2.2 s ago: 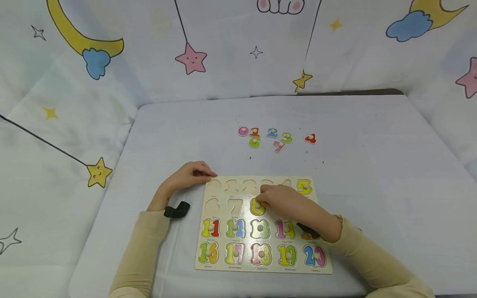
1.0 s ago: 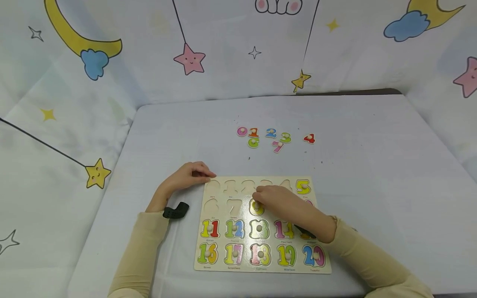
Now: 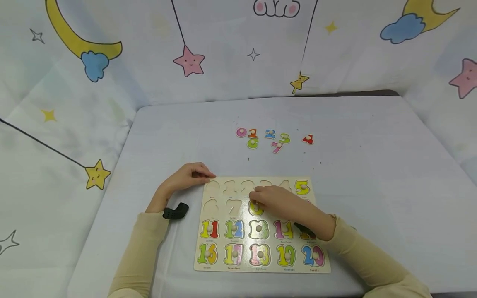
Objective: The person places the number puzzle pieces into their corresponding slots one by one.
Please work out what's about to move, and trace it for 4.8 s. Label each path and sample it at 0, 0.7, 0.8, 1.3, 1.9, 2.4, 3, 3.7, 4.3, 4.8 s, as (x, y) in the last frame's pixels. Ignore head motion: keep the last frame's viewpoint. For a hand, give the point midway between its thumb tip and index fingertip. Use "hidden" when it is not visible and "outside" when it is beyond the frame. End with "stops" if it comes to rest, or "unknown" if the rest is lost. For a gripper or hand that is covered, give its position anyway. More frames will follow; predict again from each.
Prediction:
pink number 7 puzzle piece: (277, 147) (277, 147) (277, 147) (276, 147) (274, 146) (275, 149) (276, 151) (273, 157) (245, 179) (233, 201)
right hand: (256, 207) (263, 177) (264, 168) (276, 144) (277, 149) (277, 152) (278, 154) (273, 159) (245, 182) (234, 202)

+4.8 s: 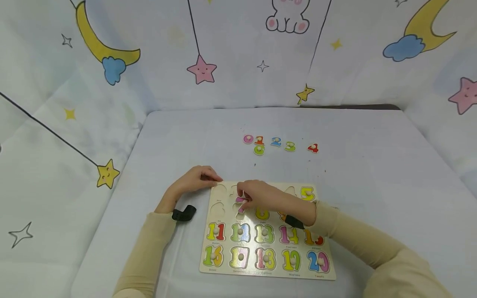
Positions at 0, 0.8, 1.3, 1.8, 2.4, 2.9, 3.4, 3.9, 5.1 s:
right hand: (242, 204) (240, 212) (239, 215) (240, 215) (256, 164) (261, 149) (260, 149) stops

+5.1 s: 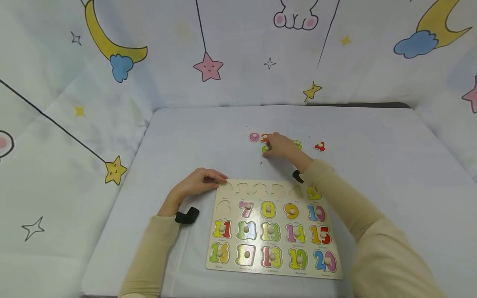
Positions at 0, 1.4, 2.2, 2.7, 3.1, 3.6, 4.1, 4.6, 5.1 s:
green number 6 puzzle piece: (266, 150) (254, 168) (226, 195) (221, 204) (222, 203) (221, 202) (222, 208) stops
right hand: (267, 151) (254, 163) (229, 192) (224, 198) (225, 196) (224, 196) (222, 201) (222, 215) (222, 212)

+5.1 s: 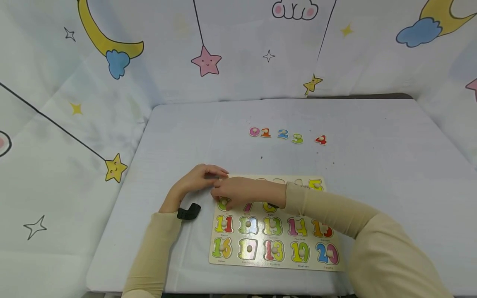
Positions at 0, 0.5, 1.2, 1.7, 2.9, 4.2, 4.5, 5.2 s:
red number 4 puzzle piece: (321, 140) (321, 140) (321, 140) hidden (324, 140) (298, 185) stops
right hand: (223, 208) (230, 207) (239, 181) (308, 134) (325, 141) (297, 184) stops

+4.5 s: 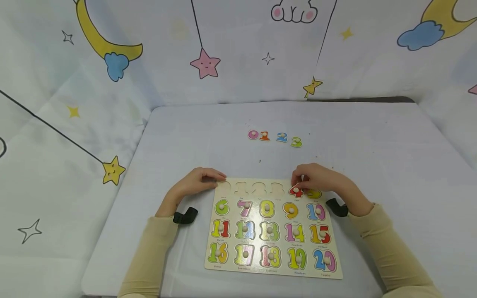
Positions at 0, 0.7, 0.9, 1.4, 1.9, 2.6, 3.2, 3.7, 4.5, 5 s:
green number 3 puzzle piece: (296, 142) (296, 142) (296, 142) (296, 142) (297, 142) (296, 147) (279, 174) (277, 190) stops
right hand: (296, 189) (295, 185) (295, 167) (299, 140) (299, 142) (301, 144) (284, 169) (280, 185) (280, 186) (279, 175)

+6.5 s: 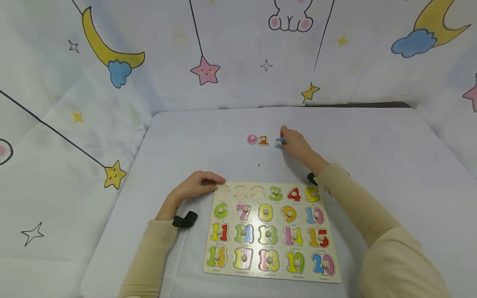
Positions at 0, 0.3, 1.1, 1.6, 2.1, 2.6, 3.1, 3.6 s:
blue number 2 puzzle piece: (280, 142) (279, 148) (260, 189) (257, 194) stops
right hand: (283, 142) (284, 144) (265, 183) (260, 190) (260, 191) (261, 192) (268, 141) (265, 142)

